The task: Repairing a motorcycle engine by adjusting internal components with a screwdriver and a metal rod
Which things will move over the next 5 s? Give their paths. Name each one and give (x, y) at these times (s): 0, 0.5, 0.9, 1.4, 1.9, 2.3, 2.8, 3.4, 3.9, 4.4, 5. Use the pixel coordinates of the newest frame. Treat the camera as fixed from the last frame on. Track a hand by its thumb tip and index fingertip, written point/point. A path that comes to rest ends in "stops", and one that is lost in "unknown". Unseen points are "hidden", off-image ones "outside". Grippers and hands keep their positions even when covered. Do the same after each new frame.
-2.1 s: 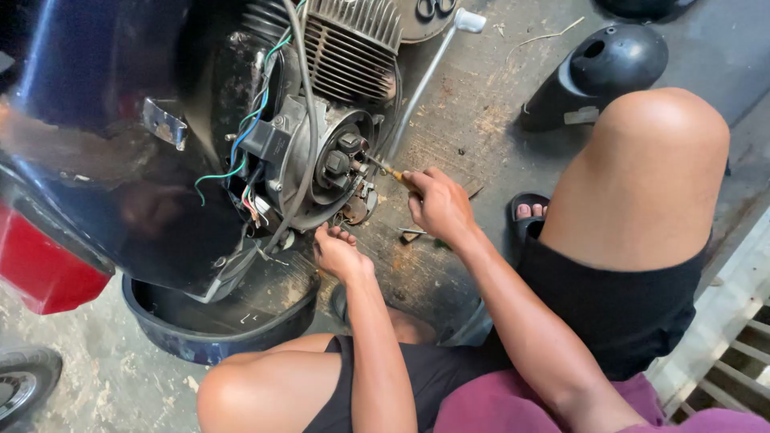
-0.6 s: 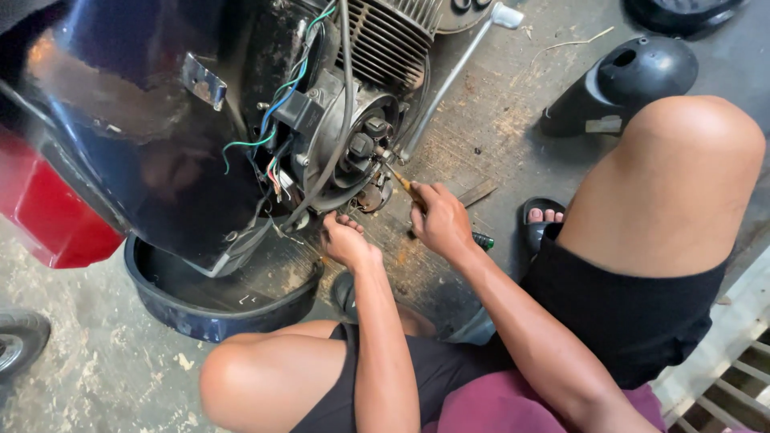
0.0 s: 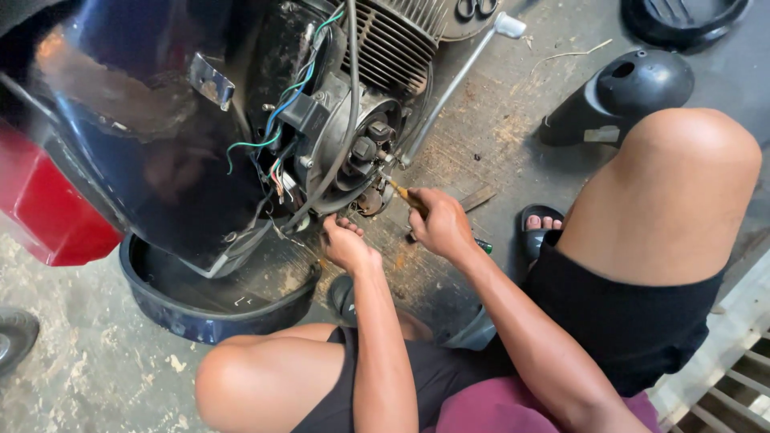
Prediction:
wooden-handled screwdriver: (403, 192) (404, 198) (391, 210) (364, 223) (388, 217) (383, 217) (391, 207) (415, 197) (414, 201) (398, 198) (412, 202)
left hand: (330, 214)/(336, 217) (330, 217)/(336, 222) (316, 222)/(324, 230) (314, 226)/(317, 227) (316, 226)/(319, 229) (313, 224)/(318, 228) (316, 224)/(320, 230) (315, 224)/(323, 224) (321, 229)/(326, 225) (325, 223)/(329, 221) (335, 219)/(336, 221)
right hand: (413, 214)/(410, 194) (413, 215)/(411, 196) (400, 225)/(396, 213) (384, 244)/(374, 226) (398, 234)/(395, 223) (394, 233)/(392, 220) (400, 225)/(402, 214) (426, 214)/(429, 201) (423, 215)/(431, 204) (408, 216)/(412, 201) (424, 220)/(425, 208)

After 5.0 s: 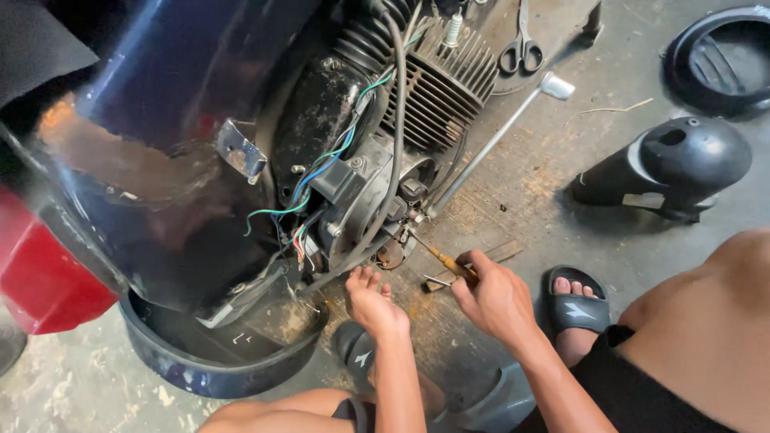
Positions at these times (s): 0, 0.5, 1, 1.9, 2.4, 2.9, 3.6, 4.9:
wooden-handled screwdriver: (445, 260) (451, 258) (473, 223) (478, 217) (479, 216) (474, 220) (467, 225) (473, 224)
right hand: (458, 283)/(459, 266) (468, 281)/(471, 263) (484, 246)/(489, 235) (487, 243)/(487, 224) (485, 242)/(484, 226) (486, 245)/(483, 232) (475, 250)/(476, 238) (481, 250)/(483, 239)

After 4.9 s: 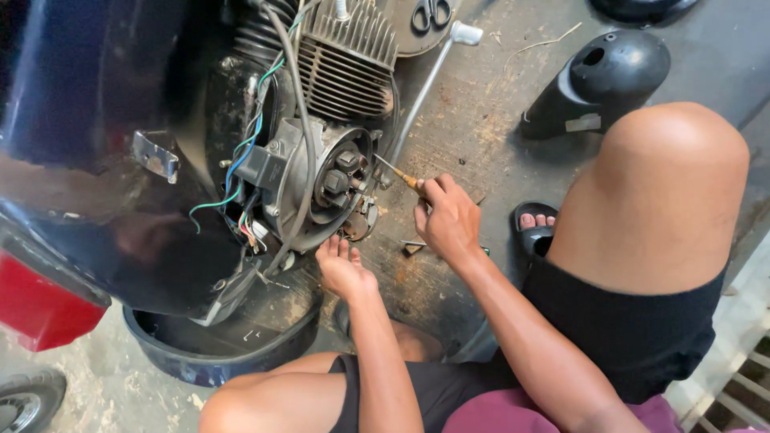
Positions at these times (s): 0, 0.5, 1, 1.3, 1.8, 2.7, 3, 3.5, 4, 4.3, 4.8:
wooden-handled screwdriver: (409, 180) (410, 175) (427, 183) (425, 189) (393, 225) (415, 170) (412, 174) (404, 187) (404, 194) (415, 173) (431, 184)
right hand: (422, 203)/(420, 192) (421, 197)/(423, 183) (436, 200)/(446, 188) (434, 209)/(443, 198) (401, 242)/(406, 231) (426, 188)/(424, 174) (422, 192)/(420, 181) (418, 205)/(417, 198) (415, 210)/(416, 204) (424, 191)/(426, 184) (437, 203)/(444, 189)

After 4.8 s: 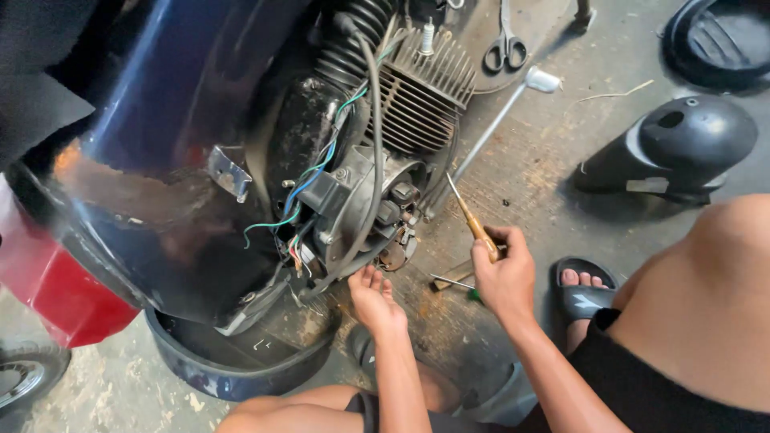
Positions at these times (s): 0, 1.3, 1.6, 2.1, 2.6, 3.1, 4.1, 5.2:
wooden-handled screwdriver: (474, 225) (459, 210) (452, 222) (446, 223) (436, 240) (444, 235) (441, 241) (433, 246)
right hand: (479, 246)/(486, 231) (471, 234)/(468, 225) (468, 240)/(466, 228) (459, 246)/(457, 235) (446, 260)/(447, 249) (454, 255)/(455, 247) (451, 260)/(454, 248) (441, 267)/(445, 257)

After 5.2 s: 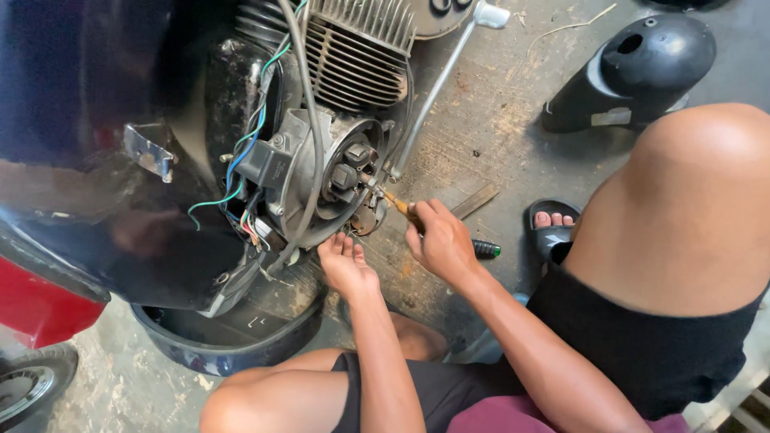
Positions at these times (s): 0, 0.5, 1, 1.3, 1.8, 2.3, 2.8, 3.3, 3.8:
wooden-handled screwdriver: (401, 207) (389, 220) (421, 198) (423, 202) (411, 203) (427, 171) (407, 177) (377, 168) (390, 154)
left hand: (327, 233)/(331, 232) (326, 233)/(331, 232) (328, 235)/(333, 235) (329, 233)/(333, 233) (328, 235)/(333, 237) (333, 235)/(336, 236) (325, 246)/(327, 247) (299, 227)/(286, 235) (290, 190)/(273, 176)
right hand: (411, 227)/(414, 217) (402, 238)/(405, 231) (428, 220)/(438, 208) (428, 221)/(437, 210) (417, 220)/(422, 207) (436, 192)/(437, 173) (425, 208)/(420, 181) (407, 197)/(400, 170) (420, 186)/(414, 157)

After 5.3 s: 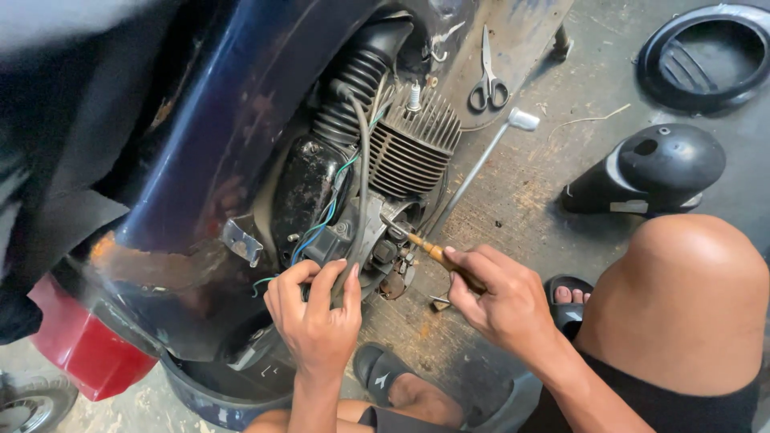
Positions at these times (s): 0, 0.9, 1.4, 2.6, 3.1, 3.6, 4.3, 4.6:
wooden-handled screwdriver: (432, 250) (448, 242) (475, 232) (491, 236) (478, 254) (445, 278) (449, 268) (453, 261)
left hand: (351, 272)/(343, 264) (352, 279)/(344, 269) (355, 279)/(345, 269) (362, 278)/(347, 263) (348, 299)/(338, 281) (355, 298)/(346, 285) (356, 302)/(362, 297) (352, 303)/(360, 297)
right hand: (457, 277)/(452, 261) (471, 268)/(466, 243) (497, 265)/(499, 243) (500, 267)/(509, 241) (486, 287)/(491, 259) (459, 299)/(456, 280) (466, 282)/(460, 274) (467, 276)/(460, 266)

